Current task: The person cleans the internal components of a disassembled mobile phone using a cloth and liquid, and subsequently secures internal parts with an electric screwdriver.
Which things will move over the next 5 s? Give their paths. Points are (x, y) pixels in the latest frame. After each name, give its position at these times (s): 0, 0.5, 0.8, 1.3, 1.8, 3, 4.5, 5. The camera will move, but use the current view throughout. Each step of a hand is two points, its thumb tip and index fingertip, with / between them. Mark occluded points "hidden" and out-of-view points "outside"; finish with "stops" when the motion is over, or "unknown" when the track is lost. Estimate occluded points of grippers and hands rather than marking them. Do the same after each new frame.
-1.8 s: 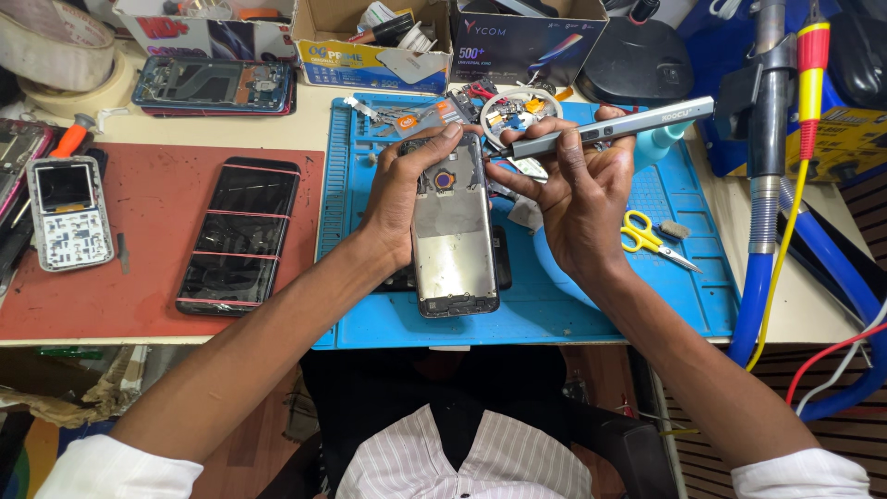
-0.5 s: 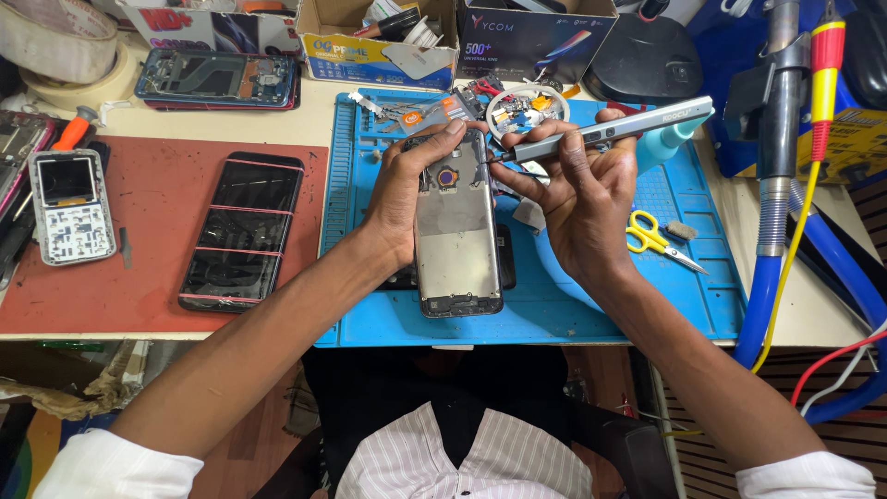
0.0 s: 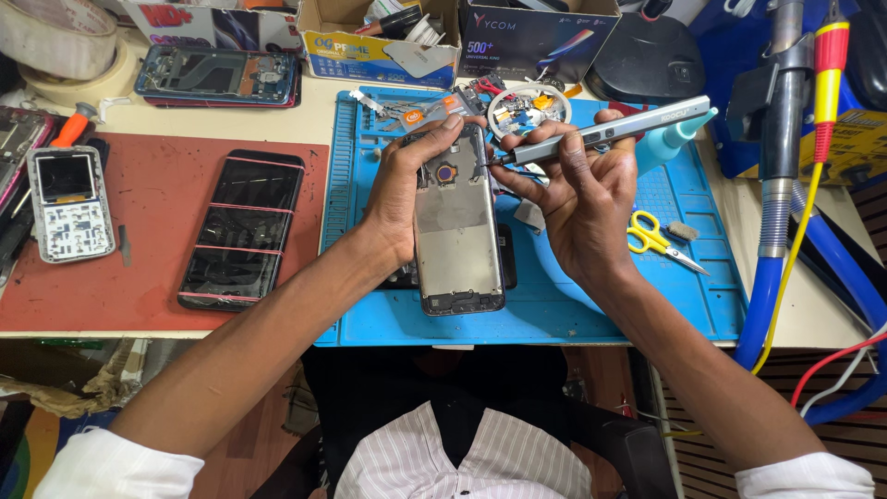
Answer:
opened smartphone with exposed silver back: (457, 220) (454, 216) (456, 215) (454, 212) (454, 211) (450, 203) (442, 194) (440, 162)
gray pen-shaped electric screwdriver: (607, 130) (597, 135) (600, 134) (598, 133) (599, 135) (593, 137) (589, 126) (534, 126)
left hand: (454, 121)/(480, 125) (445, 111)/(470, 118) (445, 109)/(472, 115) (443, 104)/(472, 110) (439, 107)/(465, 113) (429, 102)/(455, 105) (410, 93)/(435, 93) (313, 91)/(408, 71)
right hand: (573, 137)/(590, 116) (570, 139)/(582, 117) (573, 140)/(585, 114) (577, 138)/(592, 109) (571, 143)/(584, 111) (564, 147)/(575, 120) (580, 147)/(564, 112) (505, 198)/(512, 181)

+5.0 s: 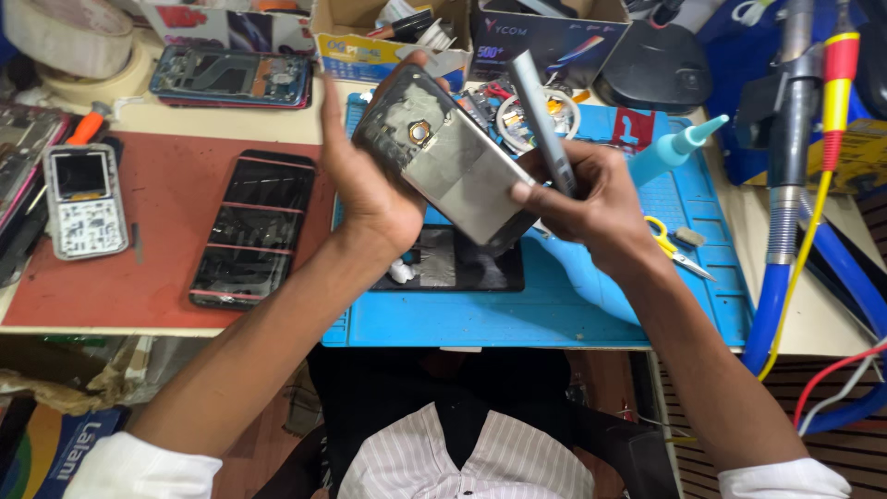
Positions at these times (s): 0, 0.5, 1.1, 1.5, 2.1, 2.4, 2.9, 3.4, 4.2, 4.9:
opened smartphone with exposed silver back: (449, 161) (455, 254) (459, 257) (452, 254) (485, 237) (491, 239) (494, 241) stops
gray pen-shaped electric screwdriver: (545, 128) (544, 145) (662, 82) (651, 107) (648, 143) (646, 149) (636, 157) (635, 158) (645, 164) (636, 165)
left hand: (324, 85)/(420, 68) (504, 161)/(572, 197) (513, 206)/(550, 201) (508, 210)/(545, 196) (510, 176)/(532, 142) (516, 178)/(534, 149) (505, 173)/(523, 147) (506, 171)/(527, 147) (476, 153)/(537, 161) (476, 157)/(531, 161)
right hand: (514, 199)/(520, 182) (531, 222)/(517, 196) (648, 105)/(638, 70) (627, 122)/(634, 90) (602, 138)/(627, 124) (594, 143)/(615, 128) (583, 147)/(604, 137) (580, 150)/(593, 140) (589, 152)/(611, 139) (582, 154)/(600, 140)

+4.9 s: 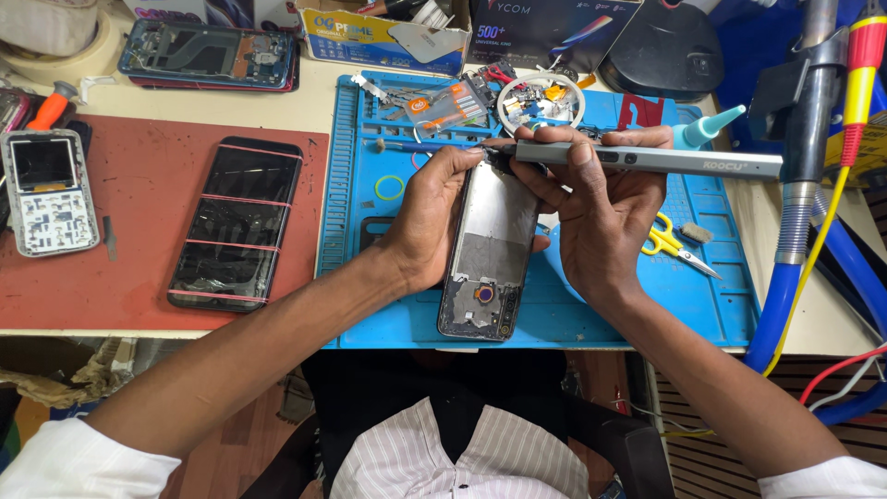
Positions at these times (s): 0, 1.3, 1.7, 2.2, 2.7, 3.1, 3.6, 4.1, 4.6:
opened smartphone with exposed silver back: (491, 245) (485, 248) (485, 247) (480, 249) (476, 250) (475, 253) stops
left hand: (471, 150)/(531, 153) (477, 144)/(530, 146) (459, 128)/(535, 153) (461, 127)/(531, 155) (462, 129)/(527, 159) (462, 128)/(533, 165) (466, 129)/(532, 166) (472, 148)/(533, 172) (465, 136)/(534, 166)
right hand: (585, 147)/(605, 131) (577, 145)/(580, 136) (581, 145)/(586, 138) (580, 147)/(595, 134) (577, 150)/(602, 136) (576, 151)/(601, 137) (579, 151)/(600, 137) (579, 151)/(584, 140) (576, 158)/(597, 143)

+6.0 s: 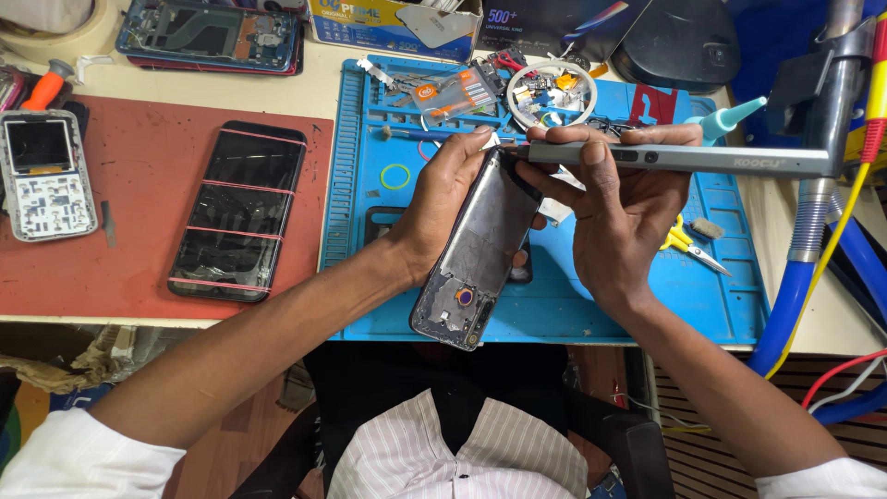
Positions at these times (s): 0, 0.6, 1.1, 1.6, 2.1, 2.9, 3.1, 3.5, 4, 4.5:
right hand: (601, 147)/(631, 141) (599, 148)/(627, 141) (600, 145)/(626, 135) (598, 144)/(622, 130) (597, 144)/(619, 132) (592, 147)/(615, 138) (588, 153)/(618, 148) stops

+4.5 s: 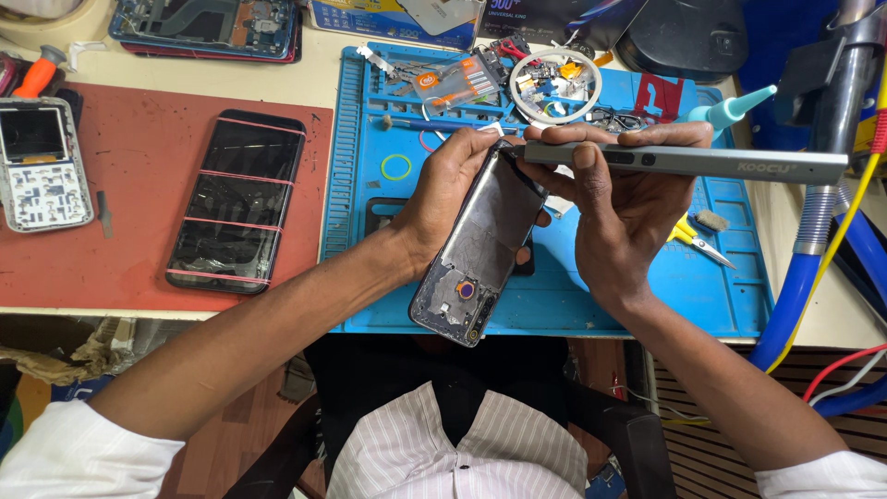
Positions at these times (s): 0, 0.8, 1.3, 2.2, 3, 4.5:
opened smartphone with exposed silver back: (481, 244) (482, 245) (482, 245) (500, 245) stops
gray pen-shaped electric screwdriver: (678, 161) (680, 167) (680, 174) (725, 138) (722, 138) (737, 137)
left hand: (485, 130)/(543, 156) (486, 130)/(544, 157) (489, 129)/(545, 159) (519, 147)/(582, 164) (513, 146)/(579, 167) (496, 102)/(580, 152)
right hand: (591, 150)/(628, 142) (588, 149)/(634, 140) (583, 151)/(630, 144) (679, 119)/(706, 106) (670, 119)/(697, 110) (682, 116)/(713, 104)

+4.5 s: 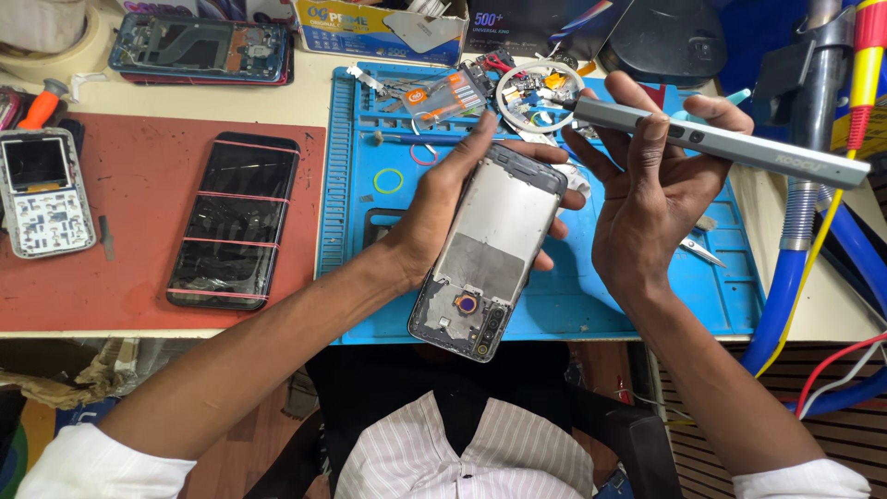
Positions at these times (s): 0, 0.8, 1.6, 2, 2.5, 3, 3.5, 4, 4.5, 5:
opened smartphone with exposed silver back: (489, 251) (485, 256) (474, 217) (464, 182) (547, 149) (540, 157) (543, 155) (541, 163) (523, 184) (542, 170)
gray pen-shaped electric screwdriver: (712, 140) (707, 131) (701, 93) (522, 128) (697, 73) (694, 77) (701, 81) (701, 83) (683, 87) (716, 81)
left hand: (479, 114)/(564, 159) (542, 187)/(558, 168) (481, 106)/(508, 104) (406, 97)/(463, 52) (457, 127)/(476, 68) (464, 103)/(468, 74) (469, 116)/(474, 79) (464, 127)/(475, 97) (457, 95)/(427, 139) (468, 104)/(482, 111)
right hand: (658, 122)/(688, 109) (660, 115)/(675, 104) (633, 118)/(637, 106) (507, 210)/(509, 164) (610, 121)/(610, 129) (598, 126)/(603, 134) (603, 125)/(611, 134) (602, 130)/(615, 140) (579, 148)/(600, 151) (609, 124)/(623, 121)

